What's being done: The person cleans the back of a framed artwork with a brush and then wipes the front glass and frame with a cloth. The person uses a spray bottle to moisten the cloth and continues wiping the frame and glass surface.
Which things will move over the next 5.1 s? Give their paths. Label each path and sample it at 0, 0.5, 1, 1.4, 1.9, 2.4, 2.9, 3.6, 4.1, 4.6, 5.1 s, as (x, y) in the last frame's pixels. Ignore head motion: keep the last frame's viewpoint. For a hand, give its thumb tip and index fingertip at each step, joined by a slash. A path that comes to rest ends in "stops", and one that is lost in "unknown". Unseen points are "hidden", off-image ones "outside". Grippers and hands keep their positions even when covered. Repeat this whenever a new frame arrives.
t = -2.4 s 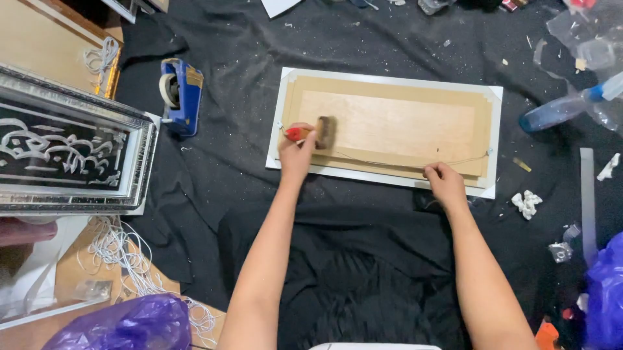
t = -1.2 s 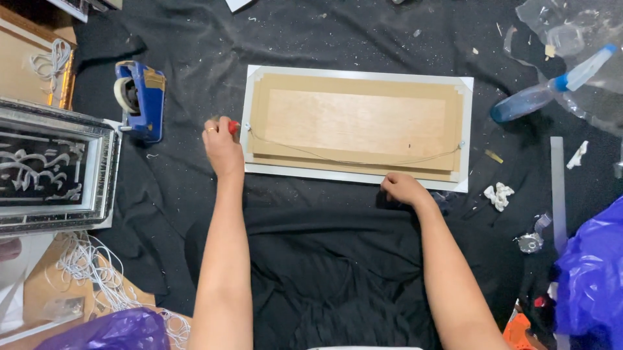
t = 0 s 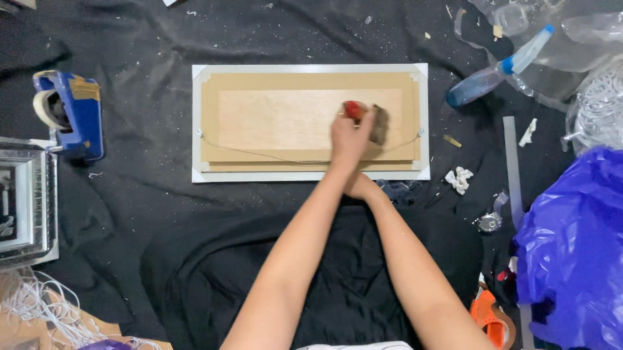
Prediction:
paintbrush with red-tipped wooden handle: (367, 118) (327, 93) (294, 109) (379, 110) (255, 92) (302, 107) (391, 84) (197, 63) (182, 70) (292, 121) (253, 128)
left hand: (373, 114)/(367, 114) (333, 98)/(330, 92) (292, 103)/(288, 103) (380, 105)/(376, 105) (267, 96)/(261, 94) (299, 102)/(293, 105) (395, 80)/(388, 86) (208, 63)/(198, 62) (188, 70)/(188, 74) (293, 117)/(290, 120) (258, 127)/(251, 124)
right hand: (334, 183)/(334, 187) (326, 181)/(329, 184) (410, 129)/(407, 129) (427, 126)/(427, 122) (404, 123)/(399, 112) (410, 126)/(408, 116) (410, 125)/(411, 118) (413, 122)/(415, 118) (412, 122)/(415, 118) (415, 125)/(416, 120) (415, 127)/(418, 120)

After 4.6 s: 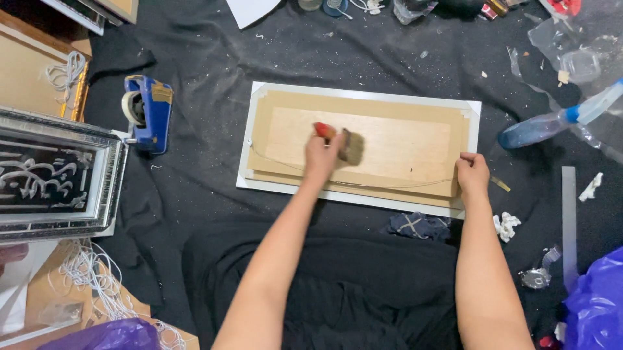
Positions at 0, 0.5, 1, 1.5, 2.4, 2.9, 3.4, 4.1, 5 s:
paintbrush with red-tipped wooden handle: (339, 140) (301, 142) (321, 146) (363, 166) (213, 144) (228, 147) (237, 126) (237, 101) (240, 76)
left hand: (341, 137)/(337, 139) (307, 141)/(300, 138) (331, 150)/(324, 146) (363, 163)/(359, 160) (219, 147)/(219, 144) (226, 145)/(227, 142) (239, 121)/(238, 127) (237, 95)/(234, 98) (243, 77)/(243, 73)

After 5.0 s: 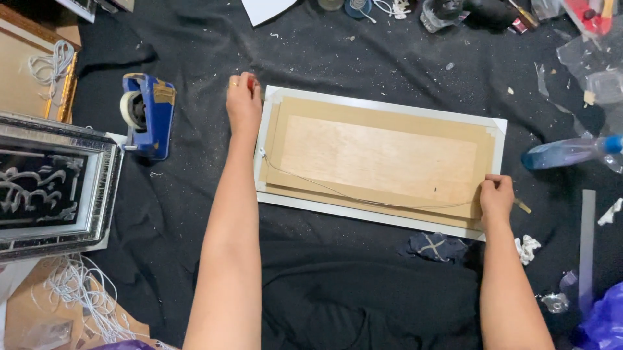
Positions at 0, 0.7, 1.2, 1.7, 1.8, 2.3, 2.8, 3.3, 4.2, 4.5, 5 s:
paintbrush with red-tipped wooden handle: (252, 86) (225, 134) (241, 178) (217, 185) (234, 188) (358, 221) (282, 218) (407, 239) (401, 224) (284, 204) (372, 209)
left hand: (255, 87)/(256, 83) (232, 136)/(231, 135) (237, 170)/(234, 180) (222, 183)/(217, 182) (237, 187)/(236, 187) (359, 232)/(362, 222) (294, 227)/(288, 219) (415, 258)/(419, 254) (400, 228)/(399, 221) (285, 208)/(285, 204) (385, 211)/(378, 209)
right hand: (489, 184)/(488, 177) (487, 186)/(486, 178) (483, 188)/(487, 175) (487, 190)/(491, 176) (488, 186)/(490, 176) (495, 195)/(487, 188) (497, 196)/(491, 189) (516, 198)/(509, 189) (540, 200)/(535, 191) (523, 196)/(516, 188) (398, 226)/(407, 192)

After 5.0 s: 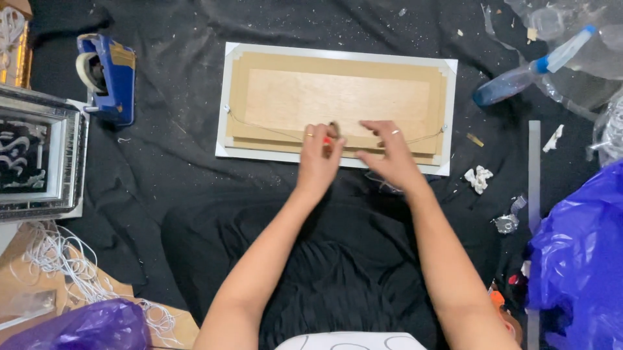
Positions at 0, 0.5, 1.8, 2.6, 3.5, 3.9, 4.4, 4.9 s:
paintbrush with red-tipped wooden handle: (330, 139) (446, 113) (471, 77) (412, 37) (352, 22) (270, 8) (267, 7) (243, 12)
left hand: (342, 140)/(335, 137) (372, 140)/(364, 119) (336, 137)/(322, 113) (335, 136)/(326, 111) (282, 122)/(260, 103) (287, 125)/(262, 102) stops
right hand: (357, 156)/(362, 122) (436, 116)/(438, 106) (461, 76)/(469, 72) (406, 45)/(412, 42) (349, 31)/(356, 23) (262, 7)/(269, 4) (261, 6)/(269, 5) (242, 18)/(248, 14)

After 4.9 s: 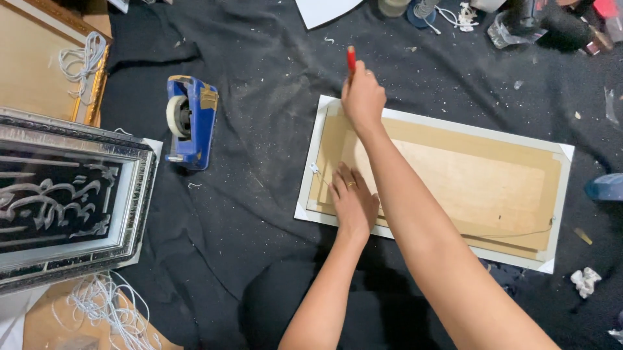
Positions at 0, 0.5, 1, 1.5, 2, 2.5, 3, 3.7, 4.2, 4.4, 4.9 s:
paintbrush with red-tipped wooden handle: (351, 72) (331, 82) (488, 111) (549, 119) (328, 82) (314, 92) (309, 135) (304, 112) (333, 70) (366, 82) (572, 137)
left hand: (374, 195)/(351, 168) (370, 198)/(352, 170) (367, 198)/(350, 170) (370, 196)/(350, 169) (354, 184)/(334, 166) (288, 171)/(284, 162) (270, 170)/(267, 163) (235, 181)/(231, 174) (245, 175)/(246, 167) (258, 169)/(256, 163) (287, 169)/(281, 162)
right hand: (349, 79)/(355, 74) (325, 82)/(329, 74) (483, 110)/(489, 105) (546, 127)/(553, 124) (319, 86)/(325, 77) (306, 98)/(309, 92) (309, 141)/(304, 135) (308, 127)/(304, 114) (331, 78)/(329, 74) (364, 85)/(368, 79) (565, 132)/(572, 129)

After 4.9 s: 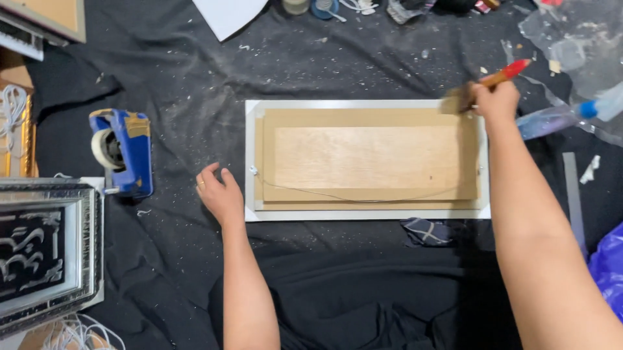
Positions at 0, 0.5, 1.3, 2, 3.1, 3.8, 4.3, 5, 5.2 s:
paintbrush with red-tipped wooden handle: (481, 88) (508, 129) (547, 174) (520, 188) stops
dark checkered cloth: (430, 232) (430, 232) (430, 232) (430, 232) (430, 232) (392, 205) (342, 217) (339, 215) (393, 217)
left hand: (224, 173)/(217, 168) (358, 197)/(359, 177) (260, 207)/(253, 201) (258, 222)/(253, 214) (247, 201)/(252, 209) (255, 199)/(250, 194) (270, 200)/(264, 196) (259, 203)/(255, 198) (243, 209)/(242, 202)
right hand: (473, 86)/(478, 82) (502, 126)/(516, 130) (528, 186)/(547, 178) (541, 203)/(547, 181) (487, 190)/(486, 187) (399, 217)/(404, 201) (358, 225)/(351, 221) (353, 222)/(351, 222) (408, 223)/(408, 223)

